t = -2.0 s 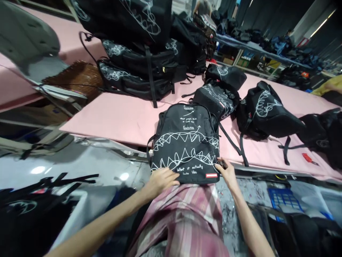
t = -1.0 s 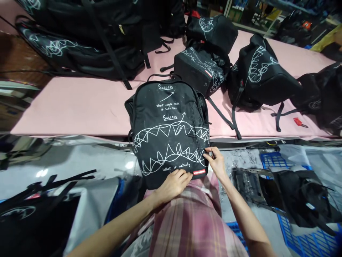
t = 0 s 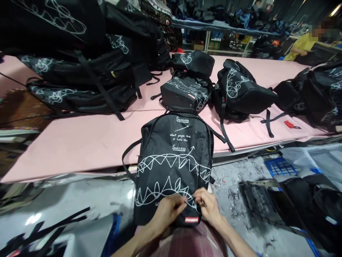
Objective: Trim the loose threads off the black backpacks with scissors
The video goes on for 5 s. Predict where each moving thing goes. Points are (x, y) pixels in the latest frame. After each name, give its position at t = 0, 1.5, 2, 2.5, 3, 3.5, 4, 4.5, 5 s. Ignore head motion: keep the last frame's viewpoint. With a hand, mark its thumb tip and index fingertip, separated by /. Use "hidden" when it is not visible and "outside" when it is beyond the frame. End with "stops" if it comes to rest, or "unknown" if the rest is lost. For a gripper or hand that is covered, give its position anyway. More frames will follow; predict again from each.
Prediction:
black backpack with white scribble print: (174, 168) hidden hidden (185, 132) (173, 167) (170, 175) (168, 179) (172, 183) (172, 186)
small black thread scissors: (200, 202) hidden hidden hidden (212, 135) (230, 150) (200, 178) (208, 178) (194, 169)

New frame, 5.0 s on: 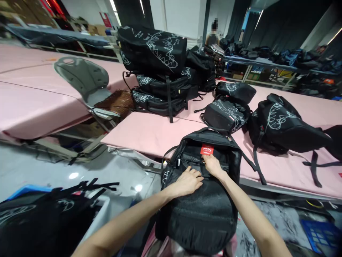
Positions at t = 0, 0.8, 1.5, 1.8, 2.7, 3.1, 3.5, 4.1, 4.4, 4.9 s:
black backpack with white scribble print: (202, 193) (202, 186) (203, 186) (204, 182) (202, 178) (201, 178) (203, 177) (207, 189) (204, 187) (202, 188)
small black thread scissors: (225, 185) (208, 168) (209, 165) hidden hidden hidden hidden (208, 165) (215, 171) (211, 169)
left hand: (203, 184)/(204, 181) (193, 149)/(191, 150) (189, 146)/(189, 148) (186, 148)/(187, 147) (180, 144)/(182, 146) (181, 144)/(183, 145) (172, 151)/(174, 154) (179, 153)/(186, 148) (173, 161)/(183, 146) (175, 156)/(181, 147)
right hand: (207, 160)/(203, 158) (208, 168)/(207, 171) (208, 164)/(208, 166) (199, 151)/(201, 148) (189, 144)/(189, 145) (189, 144)/(188, 145) (199, 146)/(200, 144) (205, 164)/(206, 167) (212, 170)/(211, 173) (211, 169)/(207, 167)

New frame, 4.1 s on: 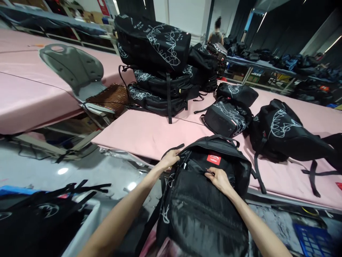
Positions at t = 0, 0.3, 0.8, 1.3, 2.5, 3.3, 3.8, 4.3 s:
black backpack with white scribble print: (207, 200) (205, 201) (202, 199) (200, 190) (206, 195) (205, 188) (211, 188) (202, 189)
small black thread scissors: (209, 173) (216, 182) (212, 177) (209, 176) hidden (260, 195) (250, 198) (246, 194)
left hand: (179, 158)/(186, 153) (172, 170)/(184, 153) (174, 163)/(181, 153) (211, 154)/(215, 155) (168, 165)/(173, 161) (246, 191)/(244, 186) (248, 146)/(246, 148) (182, 148)/(181, 154)
right hand: (206, 172)/(206, 175) (214, 180)/(212, 182) (212, 178)/(207, 175) (212, 178)/(205, 167) (242, 196)/(241, 195) (252, 188)/(251, 191) (246, 192)/(241, 189) (241, 190)/(239, 189)

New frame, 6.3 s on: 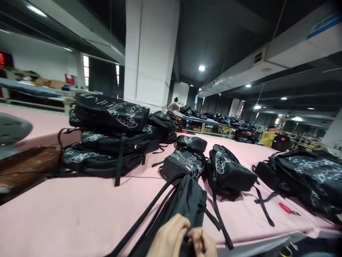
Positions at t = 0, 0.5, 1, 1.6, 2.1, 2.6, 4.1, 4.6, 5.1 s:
black backpack with white scribble print: (179, 211) (186, 215) (169, 223) outside outside outside hidden outside outside
small black thread scissors: (203, 243) hidden hidden hidden hidden hidden hidden hidden outside
left hand: (182, 228)/(190, 232) outside/(199, 221) (172, 247)/(184, 221) outside outside outside unknown

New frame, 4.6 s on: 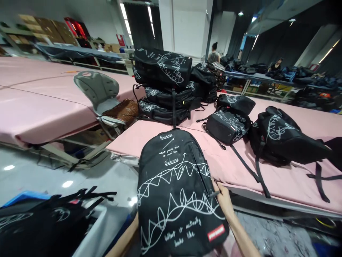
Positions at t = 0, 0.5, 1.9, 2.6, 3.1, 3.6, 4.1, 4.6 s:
black backpack with white scribble print: (179, 194) (201, 192) (203, 192) (204, 192) (207, 187) (212, 185) (215, 184) (219, 174)
small black thread scissors: hidden (219, 246) (220, 190) (225, 208) (229, 215) (232, 221) (236, 228) outside
right hand: (213, 182)/(209, 181) (217, 231)/(204, 221) (211, 193)/(212, 198) (220, 208)/(215, 206) (220, 227)/(212, 224) (230, 231)/(219, 221) (236, 222)/(228, 220) (249, 239)/(235, 238)

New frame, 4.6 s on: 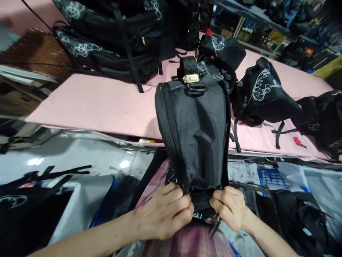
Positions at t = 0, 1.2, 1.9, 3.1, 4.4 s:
black backpack with white scribble print: (195, 146) (202, 90) (214, 103) (223, 129) (217, 138)
small black thread scissors: (215, 227) (199, 152) (271, 89) (307, 58) (273, 118)
left hand: (188, 209)/(193, 209) (170, 110)/(176, 104) (212, 85)/(195, 27) (227, 97)/(235, 78) (241, 78)/(228, 102)
right hand: (222, 207)/(208, 207) (200, 146)/(193, 148) (262, 81)/(267, 68) (305, 50)/(293, 59) (275, 122)/(278, 118)

